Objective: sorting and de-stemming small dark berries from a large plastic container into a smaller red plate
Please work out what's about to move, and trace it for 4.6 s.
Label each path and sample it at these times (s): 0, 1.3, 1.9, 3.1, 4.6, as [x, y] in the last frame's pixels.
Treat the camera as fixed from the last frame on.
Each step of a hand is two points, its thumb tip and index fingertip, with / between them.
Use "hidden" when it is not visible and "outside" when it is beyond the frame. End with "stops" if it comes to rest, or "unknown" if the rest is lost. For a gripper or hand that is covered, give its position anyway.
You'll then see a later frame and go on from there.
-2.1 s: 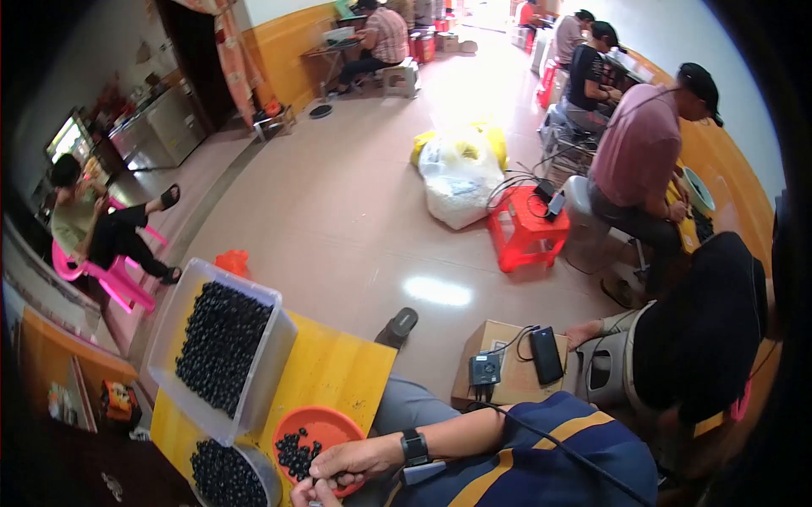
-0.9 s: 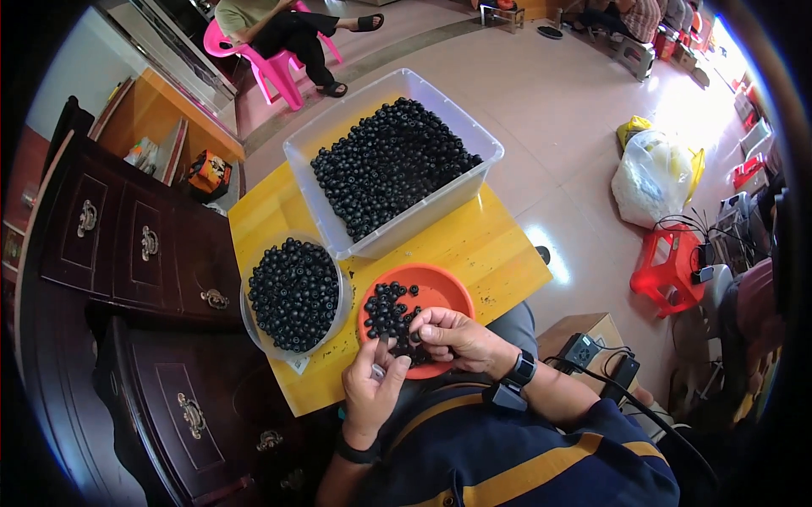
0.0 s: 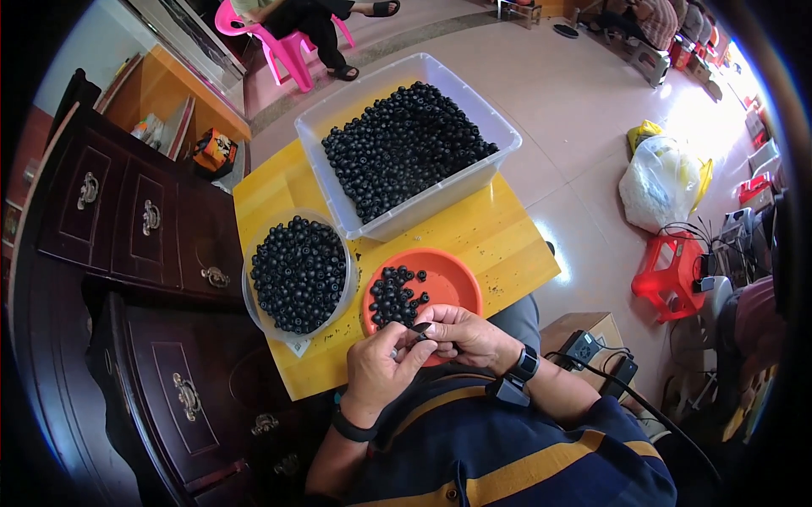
small metal trimming blade: [410, 337] [338, 349] [441, 351] [397, 347] [383, 363]
handful of dark berries: [453, 347] [443, 335] [433, 333] [439, 353] [445, 352]
small dark berry: [422, 332] [357, 321] hidden hidden hidden
left hand: [434, 341]/[411, 342] [362, 327]/[353, 318] [435, 357]/[433, 336] [426, 345]/[416, 334] [412, 343]/[401, 339]
right hand: [428, 326]/[421, 326] [430, 300]/[421, 314] [430, 309]/[413, 315] [423, 321]/[407, 335] [423, 326]/[407, 323]

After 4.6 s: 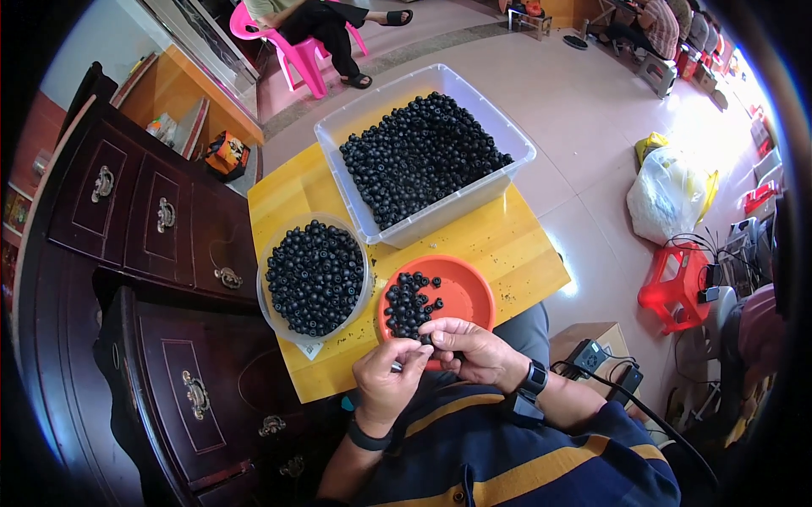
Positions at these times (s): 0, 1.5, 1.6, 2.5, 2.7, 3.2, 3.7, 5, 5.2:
small metal trimming blade: [397, 366] [394, 366] [395, 364] [331, 339] [429, 344] [441, 343] [426, 349] [398, 358] [393, 361]
handful of dark berries: [458, 357] [458, 357] [457, 357] [444, 341] [442, 345] [448, 356] [442, 349] [454, 358] [455, 355]
left hand: [426, 348]/[415, 343] [433, 351]/[418, 344] [431, 349]/[420, 341] [357, 315]/[341, 296] [435, 351]/[429, 328] [443, 350]/[433, 332] [434, 349]/[424, 340] [424, 348]/[425, 344] [426, 348]/[419, 343]
right hand: [437, 332]/[421, 328] [438, 334]/[429, 338] [437, 332]/[428, 337] [446, 313]/[419, 321] [446, 313]/[416, 324] [440, 323]/[413, 326] [446, 319]/[421, 325] [441, 331]/[440, 341] [443, 328]/[437, 334]

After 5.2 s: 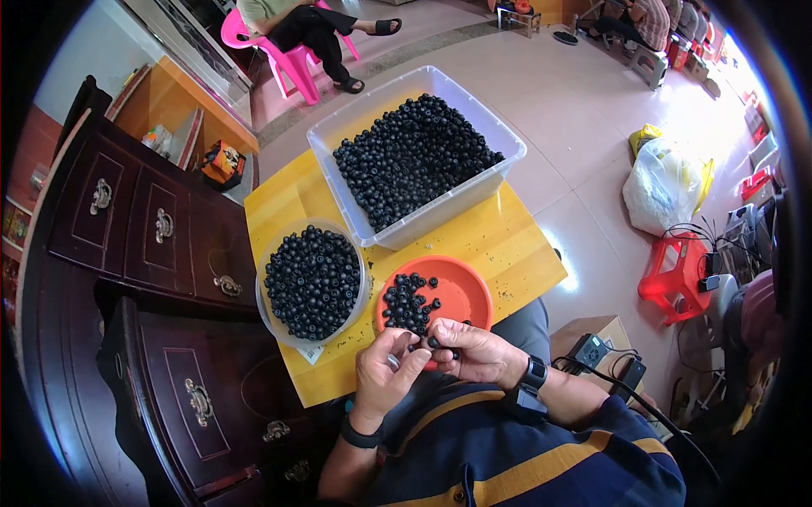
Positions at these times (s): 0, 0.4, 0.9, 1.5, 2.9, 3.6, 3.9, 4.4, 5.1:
small metal trimming blade: [393, 361] [417, 350] [424, 347] [399, 369] [438, 355] [397, 377] [381, 384] [362, 385] [371, 386]
handful of dark berries: [454, 354] [452, 358] [454, 357] [454, 361] [449, 370] [428, 373] hidden hidden hidden
left hand: [425, 348]/[418, 343] [447, 356]/[420, 349] [443, 354]/[417, 356] [432, 354]/[420, 344] [441, 362]/[432, 345] [420, 368]/[409, 355] [410, 369]/[401, 360] [387, 370]/[388, 366] [402, 374]/[393, 371]
right hand: [441, 327]/[436, 334] [435, 333]/[433, 337] [437, 333]/[436, 339] [436, 330]/[430, 341] [439, 339]/[420, 343] [423, 347]/[408, 352] [417, 352]/[407, 360] [409, 356]/[403, 362] [406, 359]/[402, 363]

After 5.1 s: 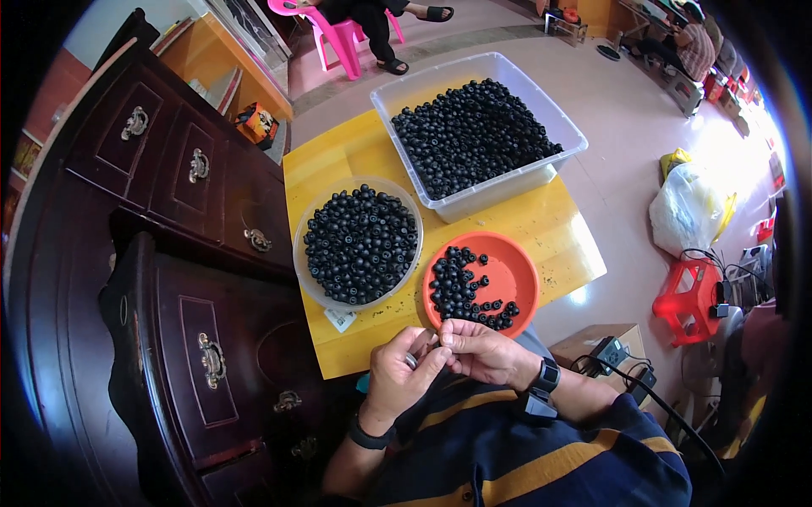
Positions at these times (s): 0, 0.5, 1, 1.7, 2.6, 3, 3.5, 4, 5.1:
small metal trimming blade: [412, 359] [349, 344] [455, 347] [409, 362] [428, 352] [433, 349] [422, 359] [332, 330] [419, 369]
left hand: [447, 348]/[438, 344] [376, 322]/[364, 306] [443, 351]/[443, 338] [435, 346]/[431, 336] [456, 359]/[431, 356] [456, 357]/[429, 356] [450, 352]/[433, 346] [363, 305]/[343, 286] [446, 349]/[439, 337]
right hand: [450, 334]/[445, 338] [451, 316]/[426, 325] [453, 315]/[427, 325] [447, 333]/[436, 335] [446, 334]/[438, 343] [449, 339]/[444, 343] [449, 331]/[442, 338] stops

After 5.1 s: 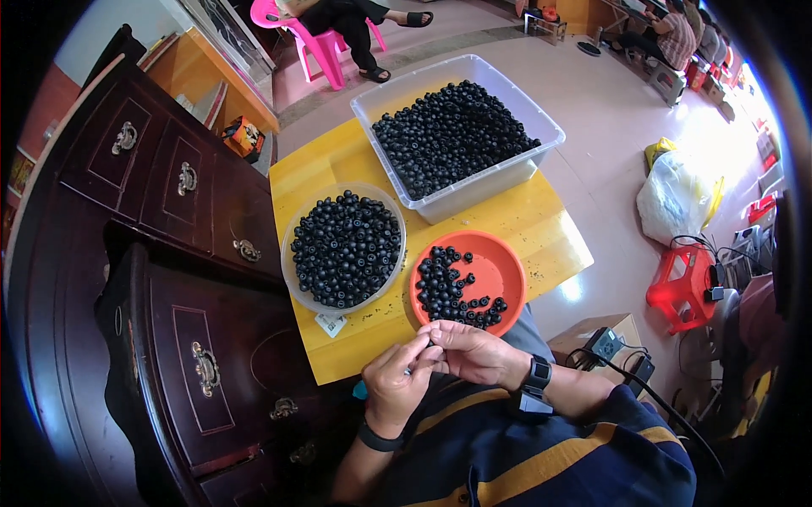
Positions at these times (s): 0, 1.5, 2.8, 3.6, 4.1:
small metal trimming blade: [410, 369] [421, 350] [429, 345] [440, 365] [422, 353]
left hand: [436, 347]/[428, 335] [449, 353]/[424, 350] [445, 348]/[422, 353] [437, 344]/[429, 332] [433, 340]/[427, 330]

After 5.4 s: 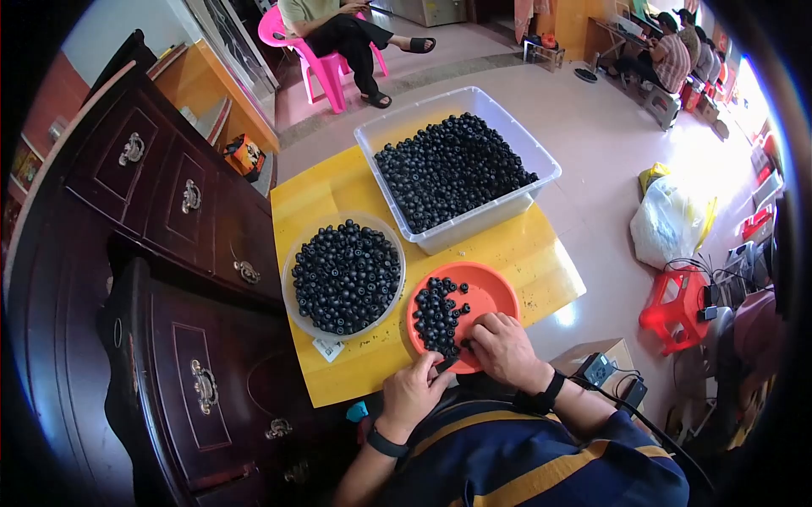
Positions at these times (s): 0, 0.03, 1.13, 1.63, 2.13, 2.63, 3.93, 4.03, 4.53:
small metal trimming blade: [444, 365] [444, 364] [443, 365] [443, 365] [418, 383] [438, 374] [418, 383] [418, 384] [412, 378]
handful of dark berries: hidden hidden hidden hidden [468, 331] [451, 356] [450, 366] [450, 369] [463, 366]
right hand: [470, 348]/[473, 336] [471, 347]/[474, 335] [452, 333]/[466, 332] [472, 286]/[470, 314] [474, 307]/[457, 308] [451, 334]/[428, 336] [447, 346]/[438, 352] [449, 347]/[441, 352] [456, 341]/[446, 347]

